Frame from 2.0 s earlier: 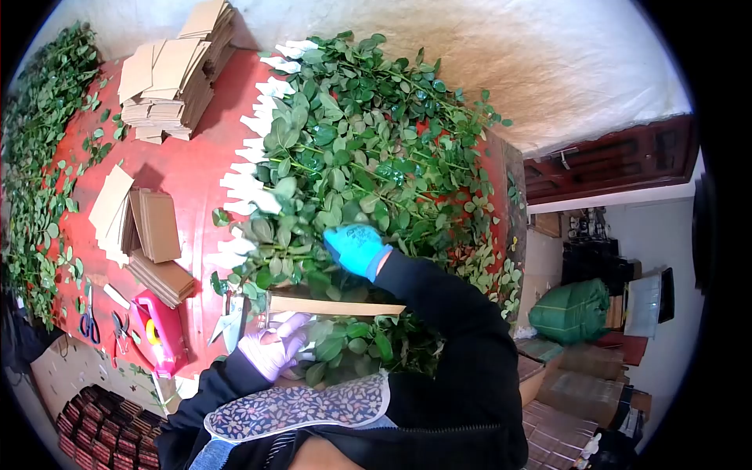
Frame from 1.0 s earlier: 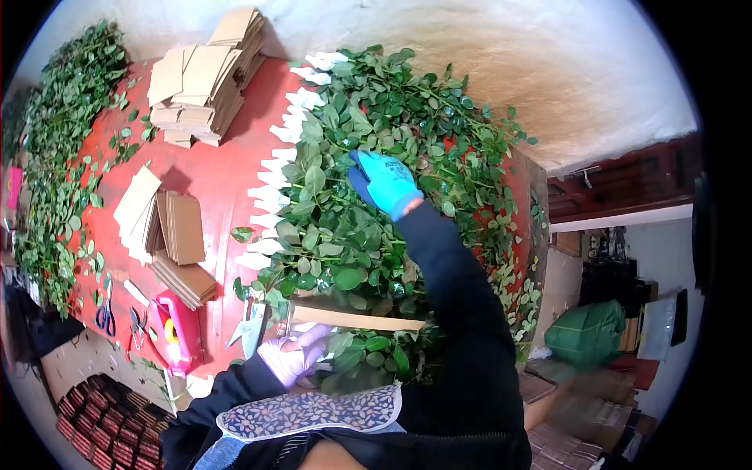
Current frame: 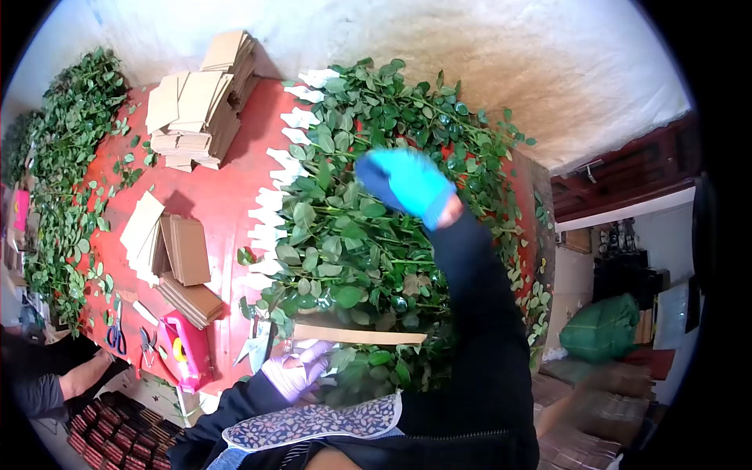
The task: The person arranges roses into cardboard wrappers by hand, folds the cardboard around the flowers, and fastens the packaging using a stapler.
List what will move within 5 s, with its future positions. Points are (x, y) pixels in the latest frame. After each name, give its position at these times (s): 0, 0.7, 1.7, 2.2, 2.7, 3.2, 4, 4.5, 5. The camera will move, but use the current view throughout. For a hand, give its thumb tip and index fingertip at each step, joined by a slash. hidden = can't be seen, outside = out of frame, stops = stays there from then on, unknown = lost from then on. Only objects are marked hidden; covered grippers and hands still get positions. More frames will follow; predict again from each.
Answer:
long-stemmed rose: hidden (397, 132) (386, 101) (395, 164) (417, 112) hidden hidden hidden hidden
long-stemmed rose: hidden hidden hidden hidden hidden (407, 101) (460, 51) (427, 97) hidden
long-stemmed rose: hidden hidden hidden hidden hidden (366, 157) (366, 157) (371, 162) (476, 86)
right hand: (365, 176)/(366, 168) (392, 138)/(391, 126) (393, 98)/(379, 83) (391, 167)/(395, 162) (373, 135)/(375, 129) (412, 126)/(404, 112) (454, 64)/(458, 55) (373, 172)/(375, 162) (469, 103)/(465, 89)

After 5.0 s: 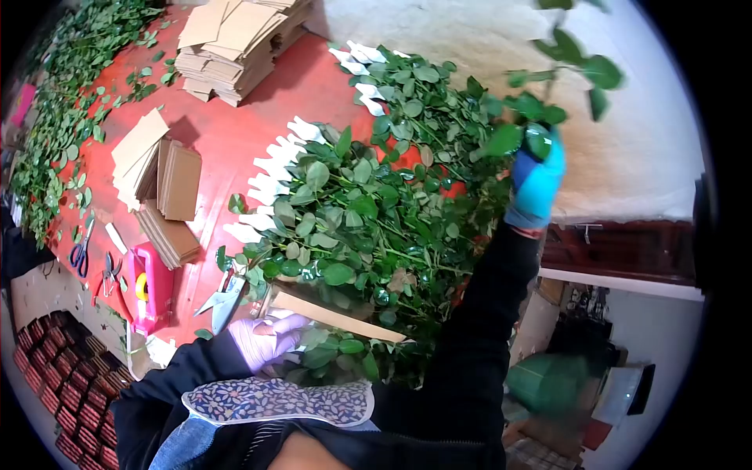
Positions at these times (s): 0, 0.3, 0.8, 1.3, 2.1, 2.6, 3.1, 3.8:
long-stemmed rose: (541, 117) (498, 113) (389, 196) (382, 203) hidden hidden hidden hidden
long-stemmed rose: hidden hidden hidden hidden (386, 139) (621, 182) (464, 103) (464, 103)
long-stemmed rose: hidden hidden hidden hidden hidden hidden (387, 178) (412, 184)
right hand: (522, 129)/(524, 114) (505, 118)/(516, 110) (390, 199)/(396, 186) (388, 231)/(379, 208) (382, 143)/(388, 138) (643, 205)/(629, 163) (385, 185)/(395, 168) (446, 210)/(432, 181)

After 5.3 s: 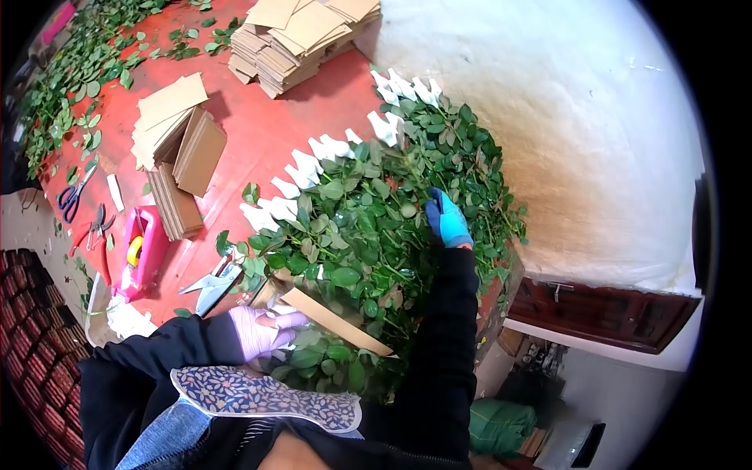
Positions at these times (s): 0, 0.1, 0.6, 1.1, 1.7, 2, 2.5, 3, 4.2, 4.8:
long-stemmed rose: hidden hidden hidden (372, 227) (420, 202) (492, 196) (528, 163) (496, 169) hidden hidden
long-stemmed rose: hidden hidden hidden hidden hidden hidden hidden hidden (474, 162) (505, 162)
white mesh bud sleeve: hidden hidden hidden hidden hidden hidden hidden hidden (437, 119) (457, 99)
left hand: (279, 350)/(299, 333) (276, 349)/(298, 335) (275, 350)/(293, 336) (288, 343)/(301, 327) (286, 341)/(301, 326) (291, 341)/(305, 331) (288, 339)/(304, 327) (289, 340)/(304, 329) (300, 338)/(308, 326) (276, 356)/(283, 341)
right hand: (428, 204)/(433, 191) (409, 208)/(423, 188) (443, 188)/(453, 179) (364, 234)/(363, 225) (426, 218)/(430, 209) (491, 219)/(490, 207) (535, 176)/(539, 164) (406, 203)/(413, 199) (464, 156)/(469, 144) (499, 165)/(500, 162)

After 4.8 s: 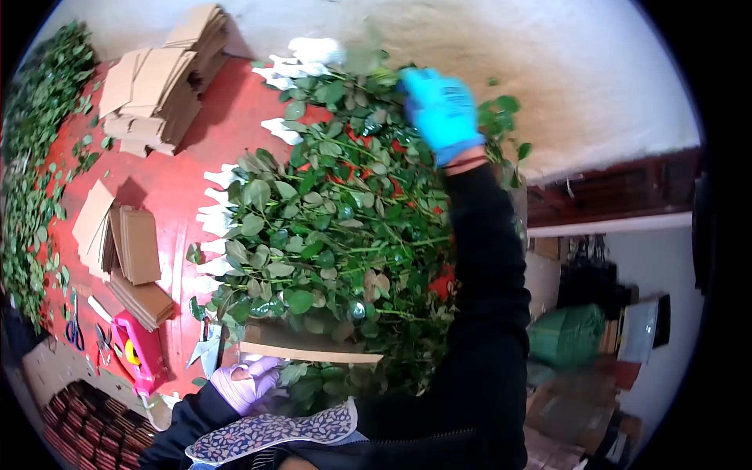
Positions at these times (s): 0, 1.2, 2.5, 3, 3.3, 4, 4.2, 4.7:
long-stemmed rose: (417, 85) (348, 187) (369, 270) (378, 277) (378, 294) (350, 339) (343, 350) (326, 376)
white mesh bud sleeve: (317, 51) (266, 156) (265, 253) (260, 225) hidden hidden hidden (257, 348)
left hand: (272, 398)/(275, 380) (272, 379)/(283, 365) (265, 393)/(282, 373) (223, 371)/(243, 357) (271, 304)/(302, 240) (269, 241)/(279, 203) (277, 263)/(294, 232) (236, 358)/(232, 347)
right hand: (412, 92)/(411, 88) (344, 197)/(341, 168) (362, 282)/(360, 269) (383, 295)/(377, 275) (376, 306)/(365, 291) (576, 299)/(572, 277) (415, 428)/(411, 411) (299, 392)/(297, 365)

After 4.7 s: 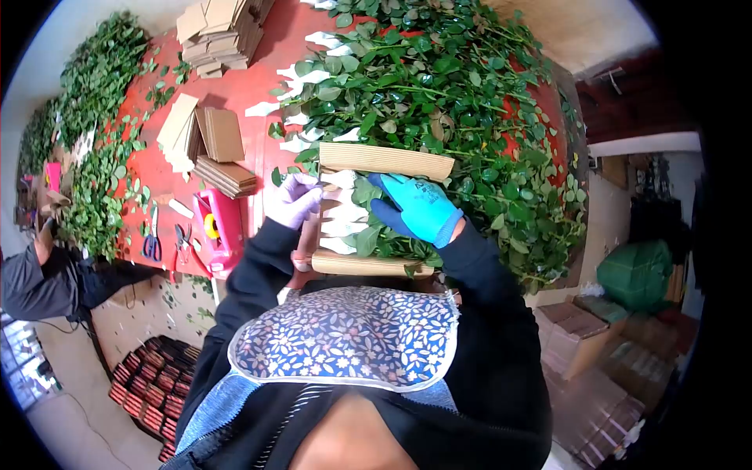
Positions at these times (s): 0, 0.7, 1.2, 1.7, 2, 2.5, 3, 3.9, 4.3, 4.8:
long-stemmed rose: (405, 190) (410, 206) (415, 209) (406, 206) (406, 207) (407, 213) (408, 210) (411, 194) stops
white mesh bud sleeve: (338, 179) (342, 187) (341, 192) (343, 192) (328, 194) hidden hidden hidden hidden hidden
white mesh bud sleeve: (342, 228) (342, 228) (342, 228) (342, 228) (342, 228) (342, 228) (342, 228) (272, 243) hidden hidden
white mesh bud sleeve: (338, 246) (338, 246) (338, 246) (338, 246) (338, 246) (338, 246) (338, 246) (338, 246) (343, 243) (260, 317)
left hand: (318, 190)/(314, 181) (327, 187)/(322, 176) (315, 188)/(317, 188) (334, 195)/(332, 186) (310, 188)/(308, 192) (336, 216)/(329, 215) (235, 275)/(237, 264) (272, 255)/(272, 249) (327, 243)/(326, 238) (241, 314)/(243, 309)
right hand: (380, 206)/(377, 177) (387, 196)/(388, 186) (389, 192)/(383, 182) (387, 198)/(385, 184) (384, 197)/(381, 184) (386, 212)/(383, 201) (384, 208)/(386, 198) (389, 228)/(389, 218) (370, 247)/(380, 244) (376, 250)/(386, 247)

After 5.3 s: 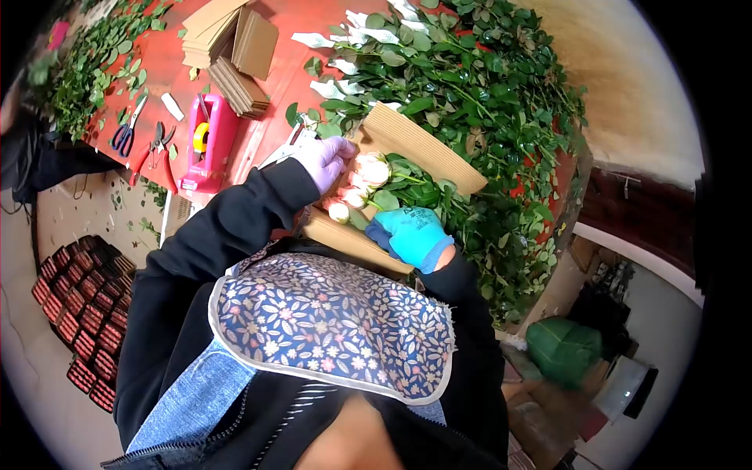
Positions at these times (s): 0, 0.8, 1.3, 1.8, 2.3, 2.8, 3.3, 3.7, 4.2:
left hand: (340, 160)/(353, 151) (333, 210)/(355, 211) (344, 208)/(360, 201) (350, 204)/(362, 198) (360, 190)/(377, 173) (348, 201)/(371, 189) (352, 173)/(378, 162) (333, 183)/(349, 163) (328, 188)/(334, 176)
right hand: (371, 231)/(384, 232) (383, 221)/(393, 224) (381, 201)/(390, 197) (394, 184)/(398, 168) (398, 191)/(398, 175) (393, 177)/(400, 171) (406, 214)/(420, 215) (394, 208)/(404, 193) (392, 199)/(404, 194)

